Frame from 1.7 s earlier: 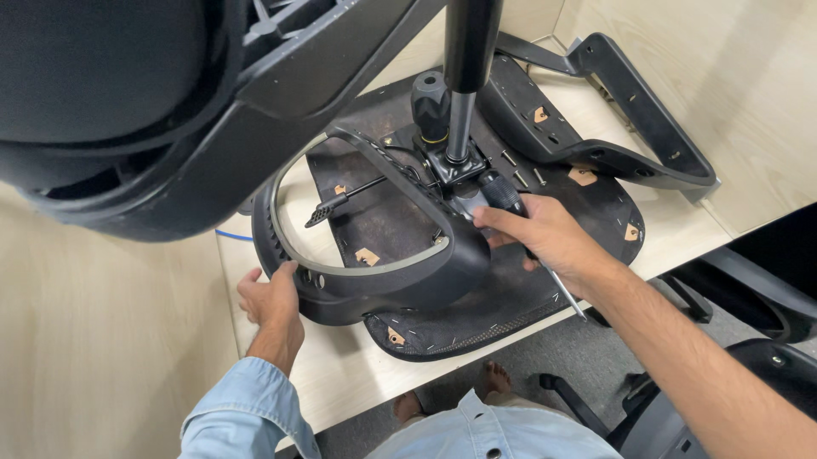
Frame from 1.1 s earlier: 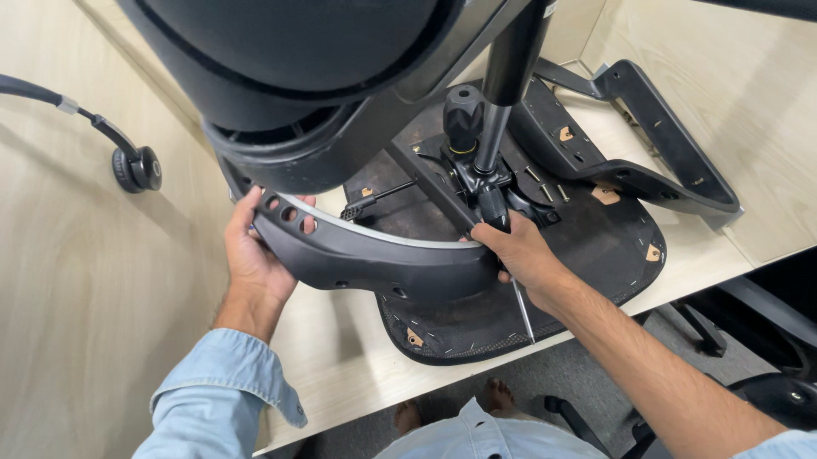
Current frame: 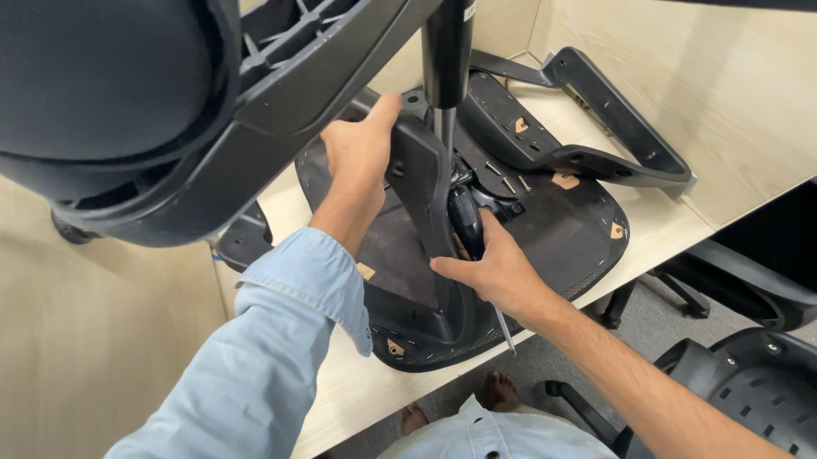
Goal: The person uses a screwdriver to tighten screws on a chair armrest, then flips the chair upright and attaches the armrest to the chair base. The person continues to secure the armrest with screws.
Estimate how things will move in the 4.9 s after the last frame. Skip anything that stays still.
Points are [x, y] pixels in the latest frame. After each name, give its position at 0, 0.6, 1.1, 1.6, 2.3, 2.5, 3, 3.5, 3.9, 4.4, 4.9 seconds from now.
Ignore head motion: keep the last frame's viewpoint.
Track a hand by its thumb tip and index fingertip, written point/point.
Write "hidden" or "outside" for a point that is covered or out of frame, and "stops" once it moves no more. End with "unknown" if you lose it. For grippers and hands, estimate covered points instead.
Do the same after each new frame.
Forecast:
black loop armrest with a row of round holes: [415, 172] [399, 181] [385, 166] [394, 174] [379, 179] [381, 178] [376, 181] [374, 180] [373, 180] [368, 187] [365, 187]
black-handled screwdriver: [479, 259] [472, 232] [506, 181] [511, 224] [536, 259] [526, 258] [510, 233] [503, 222] [514, 223] [514, 230] [511, 224]
left hand: [392, 100]/[364, 114] [423, 293]/[408, 261] [449, 289]/[440, 262] [464, 292]/[454, 266] [485, 265]/[461, 224] [484, 264]/[469, 233] [484, 261]/[466, 235] [484, 265]/[466, 236] [483, 263]/[460, 236] stops
right hand: [435, 262]/[450, 218] [431, 218]/[444, 221] [494, 162]/[500, 163] [493, 234]/[504, 212] [521, 272]/[531, 248] [512, 272]/[521, 241] [496, 248]/[502, 226] [488, 236]/[495, 217] [500, 239]/[503, 217] [498, 243]/[503, 223] [492, 237]/[505, 223]

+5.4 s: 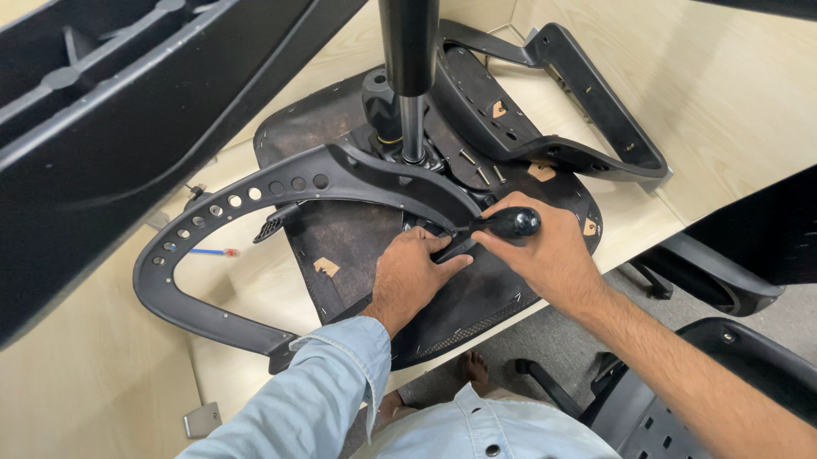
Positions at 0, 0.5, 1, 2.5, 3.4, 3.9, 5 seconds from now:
left hand: [469, 263]/[446, 241] [468, 265]/[445, 244] [469, 264]/[448, 243] [470, 265]/[447, 242] [471, 265]/[438, 236] [469, 258]/[438, 238] [468, 242]/[451, 220]

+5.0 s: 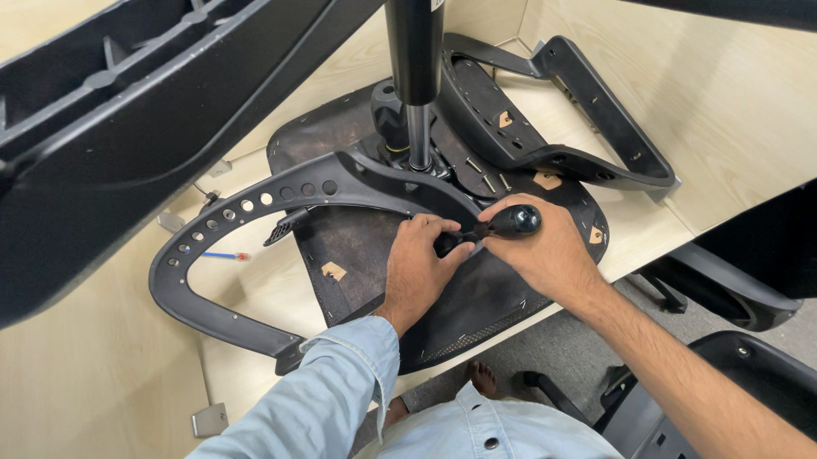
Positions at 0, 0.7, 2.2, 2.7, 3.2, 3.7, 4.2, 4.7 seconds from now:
left hand: [472, 248]/[456, 226] [482, 241]/[470, 227] [484, 240]/[476, 216] [486, 239]/[472, 215] stops
right hand: [484, 242]/[483, 224] [473, 238]/[489, 229] [482, 236]/[493, 213] [479, 236]/[491, 217] [480, 235]/[484, 212] [479, 238]/[483, 210] [483, 232]/[488, 203] [483, 233]/[489, 204]

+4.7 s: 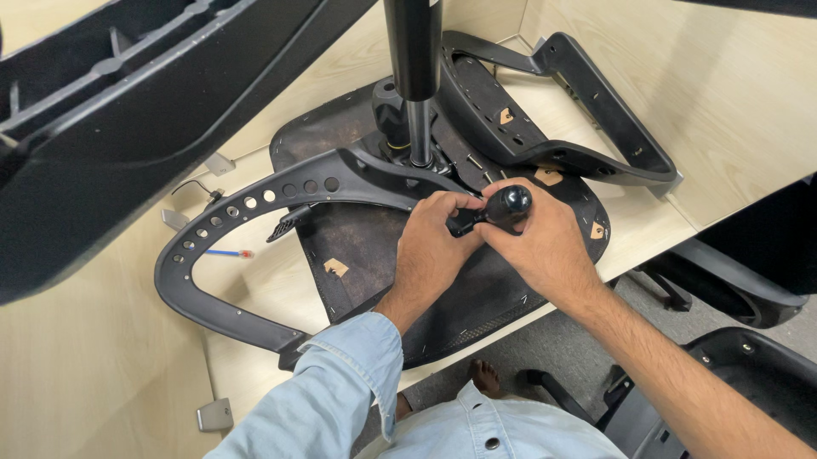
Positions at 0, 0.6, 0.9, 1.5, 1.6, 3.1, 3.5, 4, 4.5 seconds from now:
black-handled screwdriver: [494, 210] [498, 212] [497, 210] [508, 209] [511, 208] [532, 210] [527, 211] [523, 217] [520, 221]
left hand: [491, 232]/[477, 209] [493, 234]/[480, 210] [490, 231]/[474, 210] [460, 238]/[454, 225] [460, 237]/[458, 227] [459, 240]/[458, 241] [426, 249]/[422, 250] [397, 257]/[395, 260] [419, 230]/[405, 217]
right hand: [482, 229]/[489, 199] [481, 230]/[492, 208] [479, 230]/[495, 209] [485, 225]/[497, 205] [486, 224]/[496, 206] [507, 224]/[519, 211] [500, 225]/[512, 213] [496, 233]/[503, 221] [493, 237]/[501, 223]

